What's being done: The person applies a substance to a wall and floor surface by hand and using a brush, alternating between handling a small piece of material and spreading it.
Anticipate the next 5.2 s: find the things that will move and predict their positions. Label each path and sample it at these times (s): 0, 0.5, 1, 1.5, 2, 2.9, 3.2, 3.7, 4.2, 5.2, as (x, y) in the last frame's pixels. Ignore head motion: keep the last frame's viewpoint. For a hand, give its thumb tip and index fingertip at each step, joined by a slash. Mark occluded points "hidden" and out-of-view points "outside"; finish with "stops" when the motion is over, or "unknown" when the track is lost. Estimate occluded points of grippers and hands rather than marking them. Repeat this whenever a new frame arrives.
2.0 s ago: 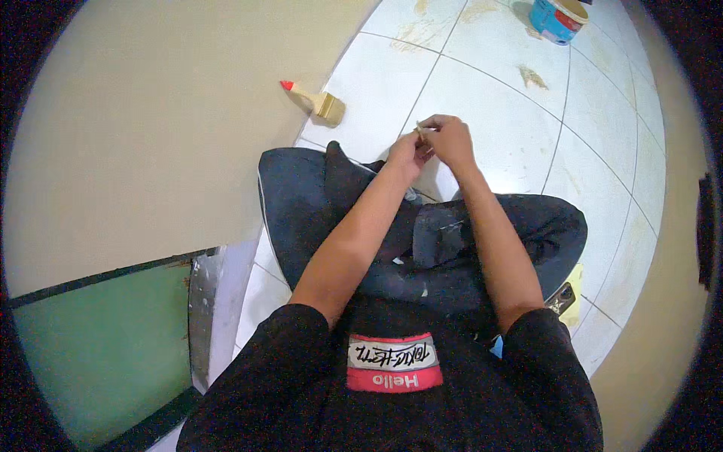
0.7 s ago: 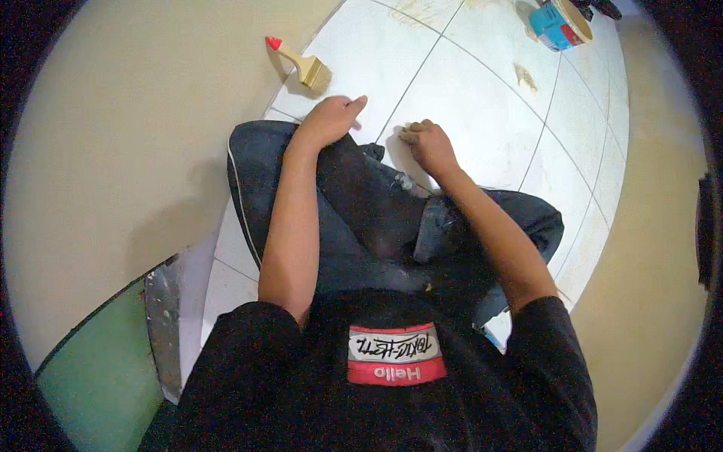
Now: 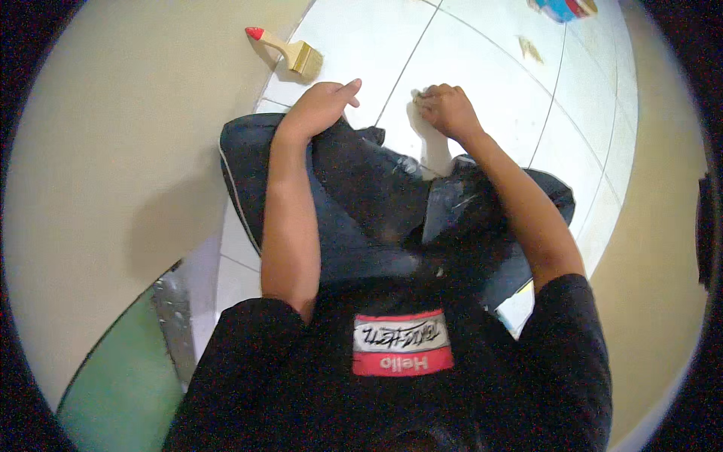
small folded piece of sandpaper: (418, 98) (412, 124) (414, 123) (394, 115) (339, 114) (375, 121) (381, 125) (384, 123) (385, 110) (380, 128)
left hand: (360, 80)/(351, 104) (356, 86)/(349, 105) (355, 84)/(347, 106) (316, 89)/(318, 103) (246, 92)/(245, 109) (287, 77)/(297, 96) (292, 80)/(300, 102) (295, 81)/(301, 99) (295, 80)/(303, 100) (308, 88)/(314, 106)
right hand: (423, 106)/(422, 102) (416, 132)/(413, 124) (411, 135)/(416, 122) (388, 123)/(397, 116) (337, 121)/(347, 111) (366, 130)/(388, 125) (374, 130)/(393, 126) (375, 129)/(395, 121) (376, 109)/(395, 109) (373, 137)/(396, 126)

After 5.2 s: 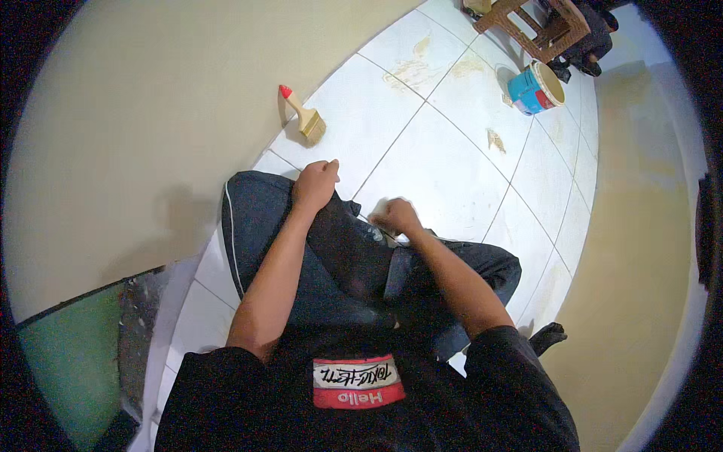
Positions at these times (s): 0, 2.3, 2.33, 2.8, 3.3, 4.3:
small folded piece of sandpaper: (377, 211) (419, 168) (424, 173) (418, 170) (415, 172) (383, 142)
wooden paintbrush with red tip: (306, 119) (306, 119) (306, 119) (306, 119) (306, 119) (480, 180)
right hand: (370, 218)/(390, 213) (421, 167)/(423, 178) (420, 169)/(423, 180) (423, 174)/(423, 182) (415, 172)/(420, 181) (478, 172)/(475, 165)

